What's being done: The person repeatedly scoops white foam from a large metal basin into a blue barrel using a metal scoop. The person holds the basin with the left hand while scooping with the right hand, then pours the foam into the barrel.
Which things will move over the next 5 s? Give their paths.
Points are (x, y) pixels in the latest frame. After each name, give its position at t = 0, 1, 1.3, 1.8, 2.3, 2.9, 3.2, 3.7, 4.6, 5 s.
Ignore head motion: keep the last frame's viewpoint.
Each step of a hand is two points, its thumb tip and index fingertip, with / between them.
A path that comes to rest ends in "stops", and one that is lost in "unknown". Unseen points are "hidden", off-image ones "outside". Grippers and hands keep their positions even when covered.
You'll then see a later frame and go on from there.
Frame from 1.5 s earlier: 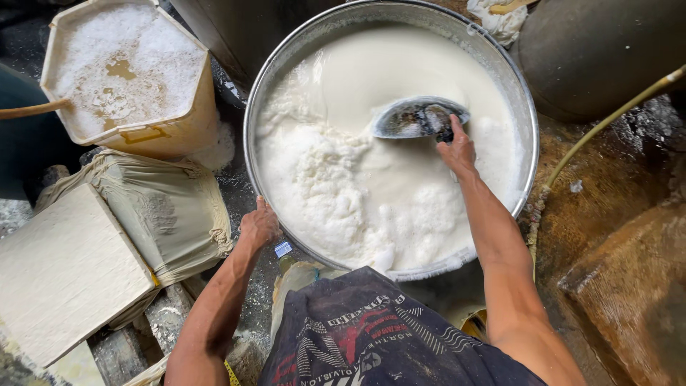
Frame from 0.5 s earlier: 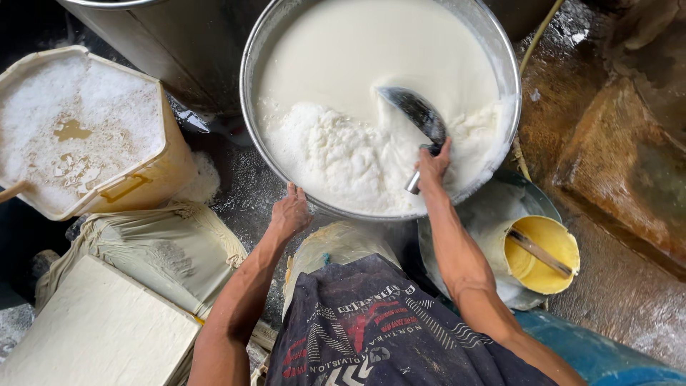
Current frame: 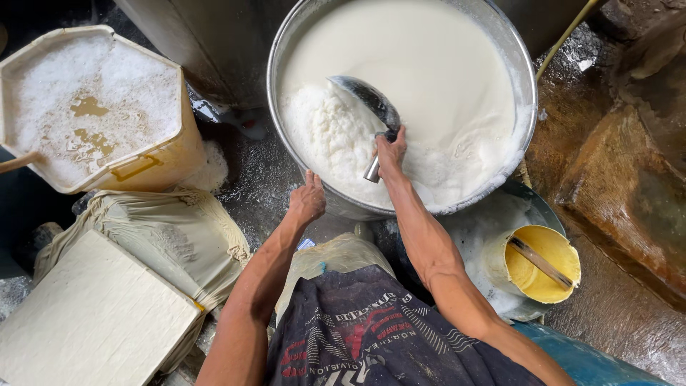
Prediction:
round metal scoop with handle: (370, 103) (419, 184) (450, 186) (548, 169) (530, 47) (364, 3) (334, 46) (398, 75) (466, 130) (425, 122)
left hand: (315, 192)/(314, 167) (327, 205)/(315, 171) (322, 200)/(313, 170) (321, 203)/(312, 174) (322, 210)/(305, 183) (324, 211)/(297, 187) (322, 212)/(296, 189) (323, 208)/(300, 188) (322, 207)/(308, 178) (322, 216)/(304, 187)
right hand: (377, 131)/(391, 117) (456, 203)/(459, 172) (489, 199)/(487, 168) (605, 187)/(599, 148) (566, 111)/(582, 76) (384, 30)/(385, 24) (363, 57)/(359, 34) (422, 86)/(421, 53) (473, 163)/(487, 144) (425, 161)/(440, 146)

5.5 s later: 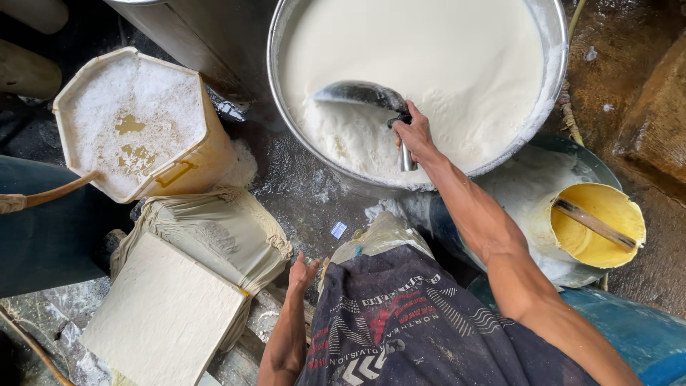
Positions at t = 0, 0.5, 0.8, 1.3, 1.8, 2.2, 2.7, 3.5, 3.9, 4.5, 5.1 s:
round metal scoop with handle: (364, 98) (411, 142) (453, 155) (496, 137) outside outside outside outside outside (586, 161) (410, 36)
left hand: (322, 256)/(300, 246) (312, 258)/(294, 258) (310, 250)/(290, 249) (324, 247)/(307, 243) (403, 253)/(390, 238) (564, 303)/(567, 274) (611, 372)/(629, 339) (558, 284)/(558, 247) (459, 187)/(443, 160) (369, 142)/(343, 123) (367, 150)/(345, 134)
right hand: (393, 125)/(403, 94) (454, 158)/(454, 128) (496, 158)/(492, 130) (529, 122)/(529, 84) outside outside outside outside outside (575, 230)/(564, 241) (409, 89)/(413, 90)

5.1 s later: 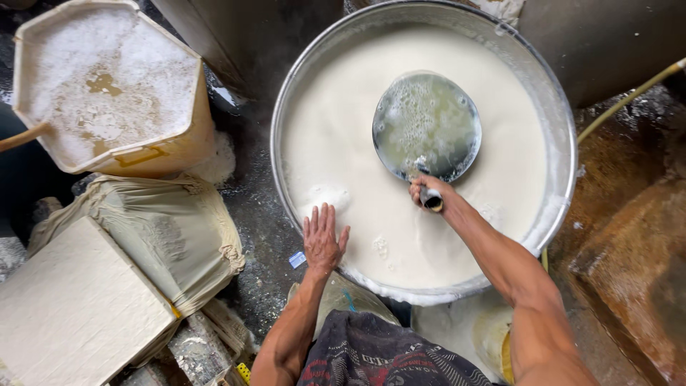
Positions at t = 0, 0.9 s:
round metal scoop with handle: (427, 129) (521, 170)
right hand: (408, 177)/(412, 180) (501, 217)/(502, 218)

